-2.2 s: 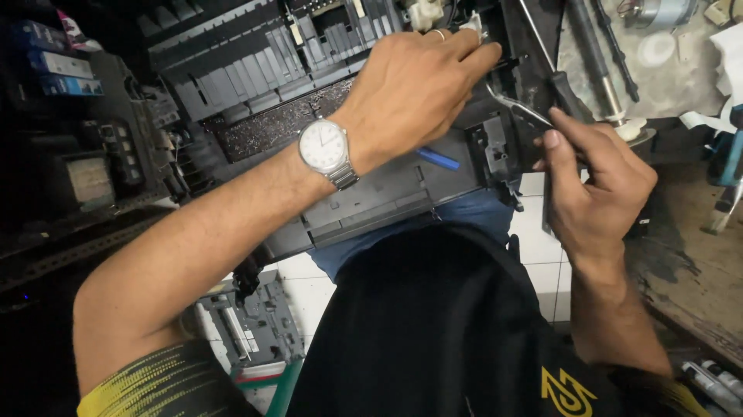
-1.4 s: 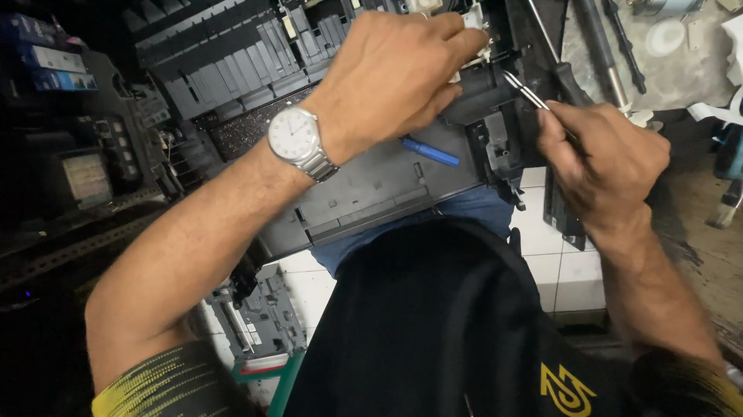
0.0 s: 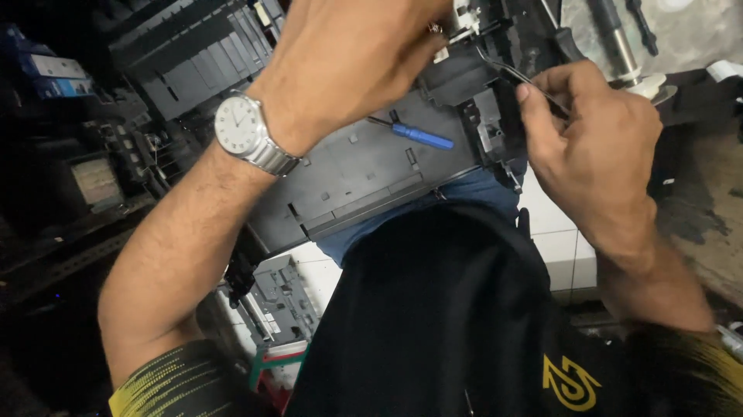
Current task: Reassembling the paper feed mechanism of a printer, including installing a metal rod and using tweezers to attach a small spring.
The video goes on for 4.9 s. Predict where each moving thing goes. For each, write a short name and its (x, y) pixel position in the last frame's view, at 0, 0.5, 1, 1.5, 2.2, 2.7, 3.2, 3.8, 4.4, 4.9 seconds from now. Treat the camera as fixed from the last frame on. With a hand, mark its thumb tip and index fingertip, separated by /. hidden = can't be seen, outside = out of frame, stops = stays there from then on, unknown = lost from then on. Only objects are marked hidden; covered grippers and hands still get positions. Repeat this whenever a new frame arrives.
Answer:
curved metal tweezers: (528, 82) (524, 84) (522, 85) (522, 85) (518, 88) (506, 89) (514, 88) (523, 89) (527, 76) (528, 76)
left hand: (428, 37)/(433, 23) (426, 39)/(428, 29) (427, 56)/(425, 46) (425, 55)/(424, 45) (429, 60)/(424, 49) (429, 61)/(423, 51) (428, 68)/(429, 51) (432, 54)/(430, 41) (433, 66)/(432, 41) (434, 65)/(433, 41)
right hand: (531, 86)/(548, 87) (521, 79)/(537, 85) (516, 81)/(529, 93) (515, 81)/(528, 91) (517, 87)/(523, 97) (512, 98)/(508, 104) (524, 100)/(515, 108) (520, 92)/(525, 71) (521, 79)/(525, 68) (522, 78)/(526, 70)

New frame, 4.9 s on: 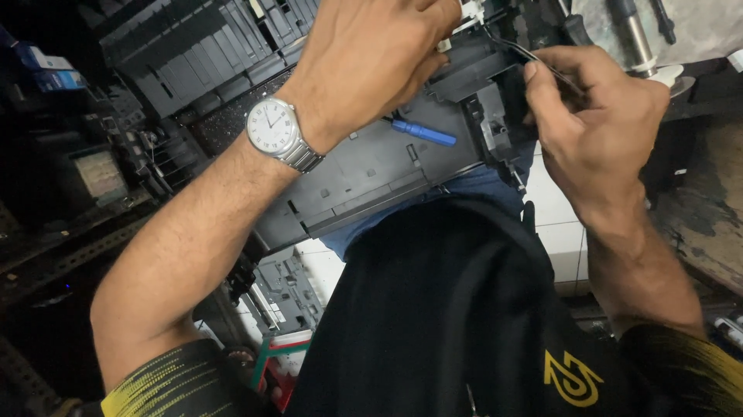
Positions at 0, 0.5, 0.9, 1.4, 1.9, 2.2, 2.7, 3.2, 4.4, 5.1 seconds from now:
right hand: (532, 64)/(537, 55) (532, 64)/(534, 57) (537, 67)/(537, 58) (532, 66)/(533, 57) (527, 69)/(529, 67) (528, 70)/(530, 67) (528, 74)/(531, 69) (525, 71)/(533, 60) (529, 73)/(536, 65) (527, 68)/(530, 62)

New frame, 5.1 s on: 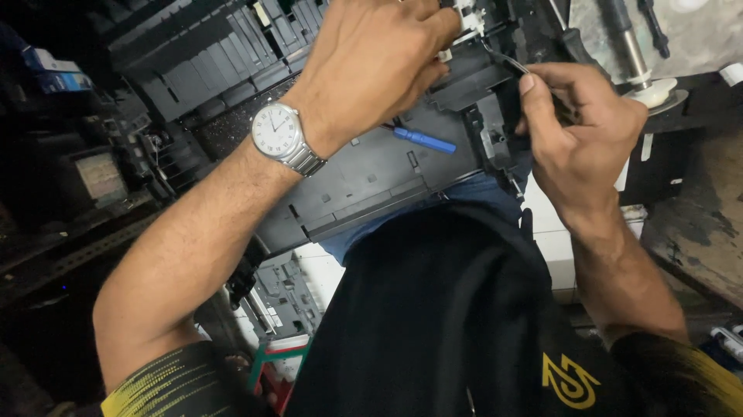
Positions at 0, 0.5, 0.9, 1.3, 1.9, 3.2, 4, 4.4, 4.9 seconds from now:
curved metal tweezers: (527, 73) (528, 78) (525, 84) (524, 88) (540, 74) (530, 61) (517, 70) (517, 66) (517, 63)
right hand: (527, 77)/(529, 71) (535, 81)/(532, 84) (531, 87)/(530, 90) (527, 91)/(530, 97) (537, 79)/(547, 58) (540, 63)/(537, 52) (527, 78)/(531, 59) (527, 75)/(531, 57) (528, 64)/(531, 51)

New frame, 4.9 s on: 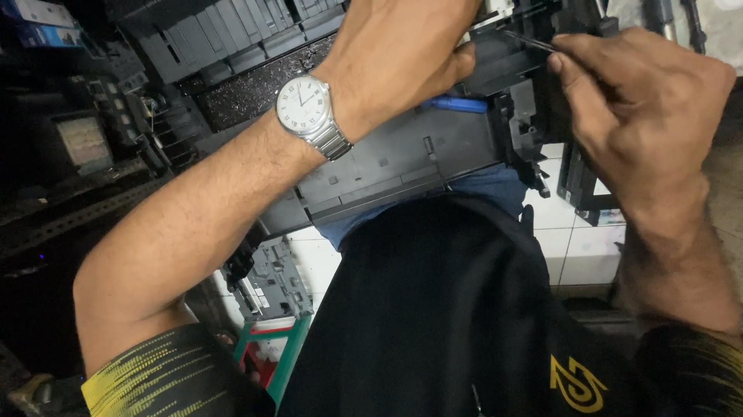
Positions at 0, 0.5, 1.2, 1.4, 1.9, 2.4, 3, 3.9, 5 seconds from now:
curved metal tweezers: (548, 47) (556, 53) (564, 46) (564, 44) (562, 41) (566, 43) (578, 32) (532, 32) (559, 17)
left hand: (453, 36)/(456, 19) (456, 37)/(460, 14) (466, 44)/(461, 15) (460, 40)/(457, 13) (460, 41)/(457, 12) (461, 40)/(457, 11) (459, 1)/(443, 3) (432, 31)/(433, 30) (441, 24)/(445, 7)
right hand: (560, 49)/(564, 35) (570, 61)/(580, 39) (572, 51)/(580, 37) (572, 50)/(580, 35) (573, 46)/(579, 32) (582, 46)/(589, 32) (592, 64)/(588, 21) (600, 46)/(556, 19) (614, 34)/(585, 4)

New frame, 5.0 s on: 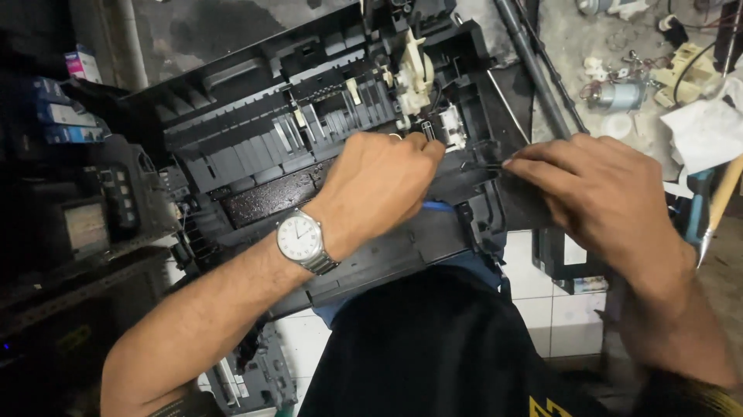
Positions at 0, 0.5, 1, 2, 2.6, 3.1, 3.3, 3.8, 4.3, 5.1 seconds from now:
curved metal tweezers: (497, 166) (480, 162) (521, 174) outside (519, 201) (466, 194) (469, 231) stops
left hand: (414, 168)/(416, 157) (415, 164)/(413, 158) (425, 163)/(415, 162) (432, 163)/(424, 158) (391, 143)/(373, 133) (380, 130)/(371, 132) (378, 123)/(369, 126) (375, 128)/(370, 124) (397, 172)/(391, 169) (394, 170)/(392, 169)
right hand: (536, 178)/(513, 159) (528, 164)/(504, 156) (552, 178)/(533, 162) (735, 147)/outside (550, 180)/(566, 168) (500, 177)/(512, 176) (508, 168)/(512, 155) (455, 130)/(482, 110) (457, 121)/(468, 109) (455, 124)/(469, 113)

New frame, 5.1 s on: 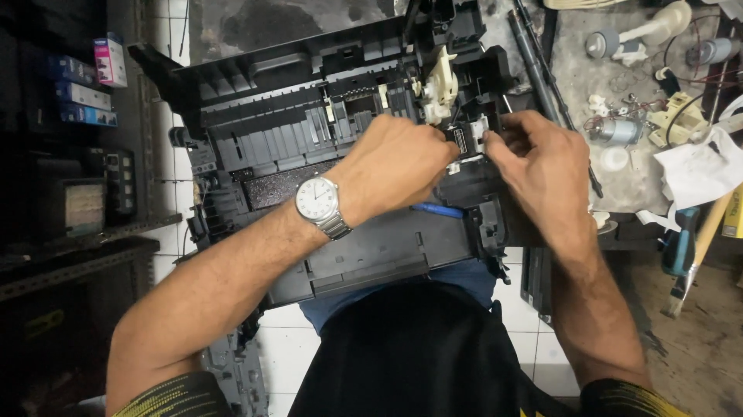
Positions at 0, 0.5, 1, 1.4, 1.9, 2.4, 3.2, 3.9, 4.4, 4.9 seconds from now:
left hand: (431, 166)/(428, 166) (435, 177)/(418, 170) (436, 123)/(443, 124) (462, 109)/(455, 114) (484, 88)/(475, 92) (479, 83)/(468, 88) (477, 76)/(474, 66) (468, 64)/(466, 50) (466, 79)/(469, 67) (462, 84)/(469, 69)
right hand: (492, 132)/(504, 125) (487, 139)/(506, 131) (497, 135)/(497, 124) (499, 137)/(508, 127) (499, 142)/(505, 130) (495, 143)/(506, 135) (491, 147)/(498, 130) (490, 145)/(503, 137) (489, 150)/(504, 140) (485, 151)/(500, 142)

